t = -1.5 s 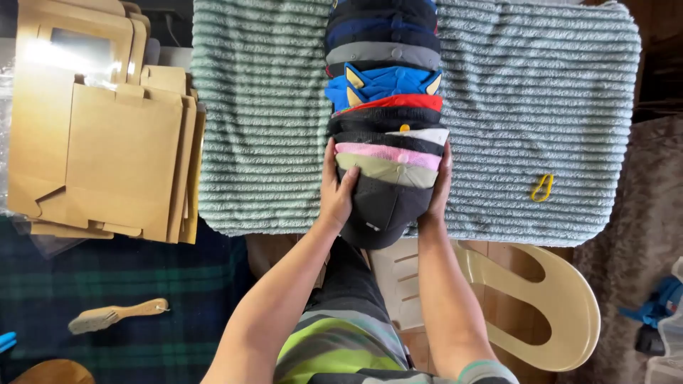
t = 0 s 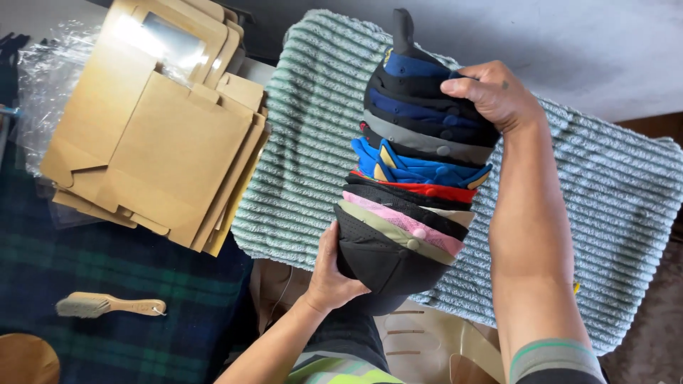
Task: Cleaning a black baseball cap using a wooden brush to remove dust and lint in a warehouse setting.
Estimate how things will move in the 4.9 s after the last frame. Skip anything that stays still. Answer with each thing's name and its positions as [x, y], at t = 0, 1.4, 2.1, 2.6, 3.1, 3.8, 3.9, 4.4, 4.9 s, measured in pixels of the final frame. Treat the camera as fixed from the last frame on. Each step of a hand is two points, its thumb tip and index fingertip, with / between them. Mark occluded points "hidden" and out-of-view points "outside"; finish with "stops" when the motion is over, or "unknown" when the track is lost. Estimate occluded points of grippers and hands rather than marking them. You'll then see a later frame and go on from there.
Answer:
black baseball cap with silver logo: [386, 267] [323, 241] [315, 289] outside outside outside outside outside outside
stack of assorted colored caps: [418, 176] [349, 136] stops
rounded wooden hat block: [26, 363] [26, 363] [26, 363] [26, 363] [26, 363] [26, 363] [26, 363] outside [66, 347]
left hand: [376, 284]/[334, 223] [299, 243]/[306, 199] [285, 288]/[301, 276] outside outside outside outside outside outside
right hand: [445, 86]/[482, 93] [342, 245]/[353, 226] [326, 283]/[341, 277] outside/[206, 377] outside outside outside outside outside

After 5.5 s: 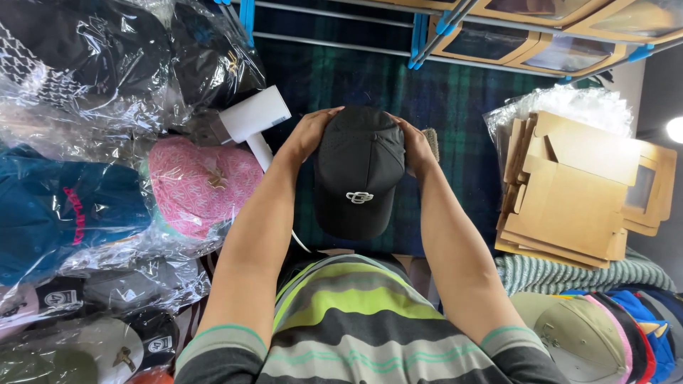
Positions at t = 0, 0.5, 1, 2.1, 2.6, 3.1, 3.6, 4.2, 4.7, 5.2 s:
wooden brush: [431, 145] [431, 145] [431, 145] [431, 145] [429, 163] [436, 175] [406, 199] [421, 180] [396, 124] [417, 185]
left hand: [335, 108]/[345, 107] [315, 191]/[311, 178] [308, 184]/[301, 170] [311, 142]/[321, 129] [327, 198]/[327, 193] [322, 206]/[321, 201] [321, 206]/[320, 202] stops
right hand: [398, 121]/[385, 114] [395, 197]/[396, 185] [403, 186]/[409, 171] [410, 142]/[395, 135] [426, 187]/[435, 185] [431, 201]/[440, 177] [406, 219]/[413, 206] [420, 205]/[423, 192] [410, 151]/[413, 134] [418, 211]/[420, 200]

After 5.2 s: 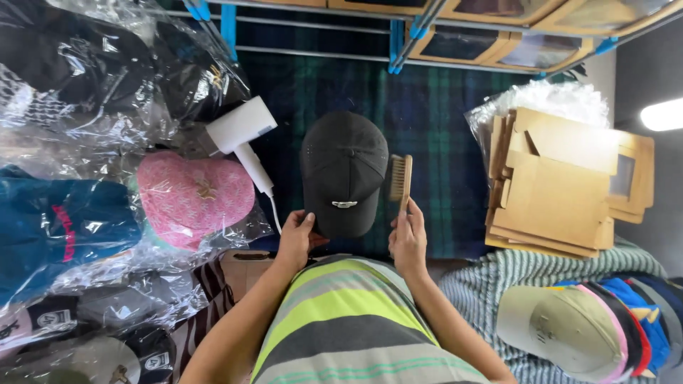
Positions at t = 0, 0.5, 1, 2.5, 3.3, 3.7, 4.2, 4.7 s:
wooden brush: [402, 186] [391, 145] [317, 146] [291, 164] [305, 167] [343, 153] [320, 99] [319, 100]
left hand: [310, 215]/[310, 213] [306, 209]/[307, 207] [326, 167]/[304, 139] [288, 181]/[281, 164] [302, 188]/[291, 166] [331, 170]/[330, 142] [308, 109]/[308, 94] [310, 104]/[308, 116]
right hand: [404, 211]/[406, 200] [405, 160]/[397, 150] [337, 210]/[338, 191] [370, 137]/[376, 119] [366, 141]/[376, 124] [372, 143]/[378, 125] [384, 149]/[387, 137] [392, 151]/[393, 144]

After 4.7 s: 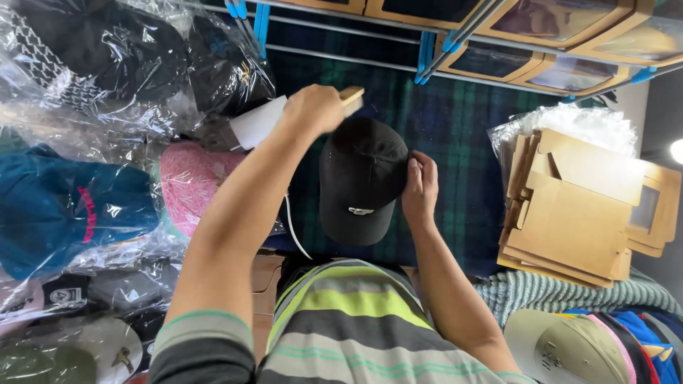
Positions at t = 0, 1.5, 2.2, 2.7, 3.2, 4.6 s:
wooden brush: [346, 103] [404, 115] [358, 110] [419, 160] [358, 196] [374, 238]
left hand: [335, 107]/[332, 118] [331, 214]/[325, 204] [327, 215]/[322, 207] [330, 214]/[325, 205] [331, 213]/[327, 204] [322, 213]/[324, 216]
right hand: [414, 160]/[414, 153] [419, 143]/[420, 131] [376, 117]/[372, 115] [431, 179]/[425, 171] [371, 228]/[375, 208] [395, 244]/[394, 238]

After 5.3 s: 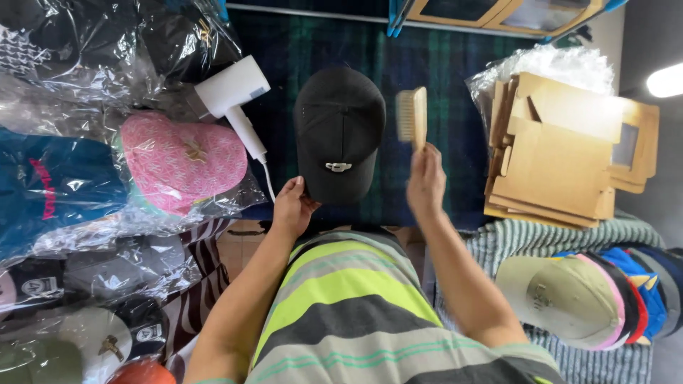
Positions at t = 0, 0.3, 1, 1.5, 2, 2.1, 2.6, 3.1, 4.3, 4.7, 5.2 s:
black baseball cap with silver logo: [339, 134] [335, 131] [338, 136] [340, 118] [335, 131] [333, 136] [332, 134] [333, 136] [330, 134] [336, 129] [342, 131]
wooden brush: [415, 126] [390, 156] [390, 109] [332, 148] [271, 85] [335, 91] [278, 79] [296, 142] [270, 174] [302, 178] [292, 198]
left hand: [300, 178]/[305, 181] [295, 175]/[300, 177] [299, 177]/[305, 179] [355, 179]/[334, 145] [268, 107]/[255, 84] [317, 109]/[319, 78] [270, 85]/[267, 89] [294, 166]/[284, 146] [264, 191]/[260, 180] [308, 196]/[303, 192] [291, 187]/[305, 182]
right hand: [419, 155]/[422, 146] [393, 181]/[388, 179] [399, 137]/[395, 134] [348, 185]/[349, 170] [363, 150]/[367, 133] [354, 144]/[357, 136] [360, 123]/[360, 117] [349, 103]/[352, 83] [354, 101]/[356, 82] [310, 218]/[312, 200] [308, 205]/[313, 197]

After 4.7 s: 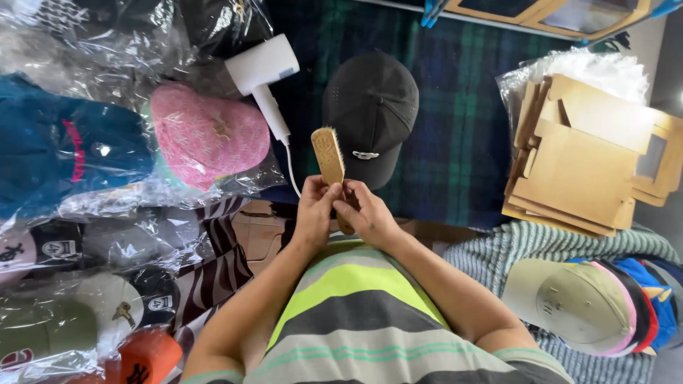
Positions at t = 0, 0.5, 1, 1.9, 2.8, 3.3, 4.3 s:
wooden brush: [331, 165] [318, 184] [357, 195] [353, 161] [404, 87] [428, 143] [433, 110]
left hand: [334, 185]/[329, 179] [314, 174]/[327, 170] [327, 168]/[329, 169] [326, 169]/[329, 171] [338, 129]/[322, 105] [357, 124]/[334, 92] [353, 126]/[329, 98]
right hand: [337, 206]/[341, 189] [334, 193]/[338, 185] [371, 201]/[376, 196] [371, 173]/[384, 175] [418, 112]/[423, 102] [432, 159]/[425, 159] [439, 130]/[433, 123]

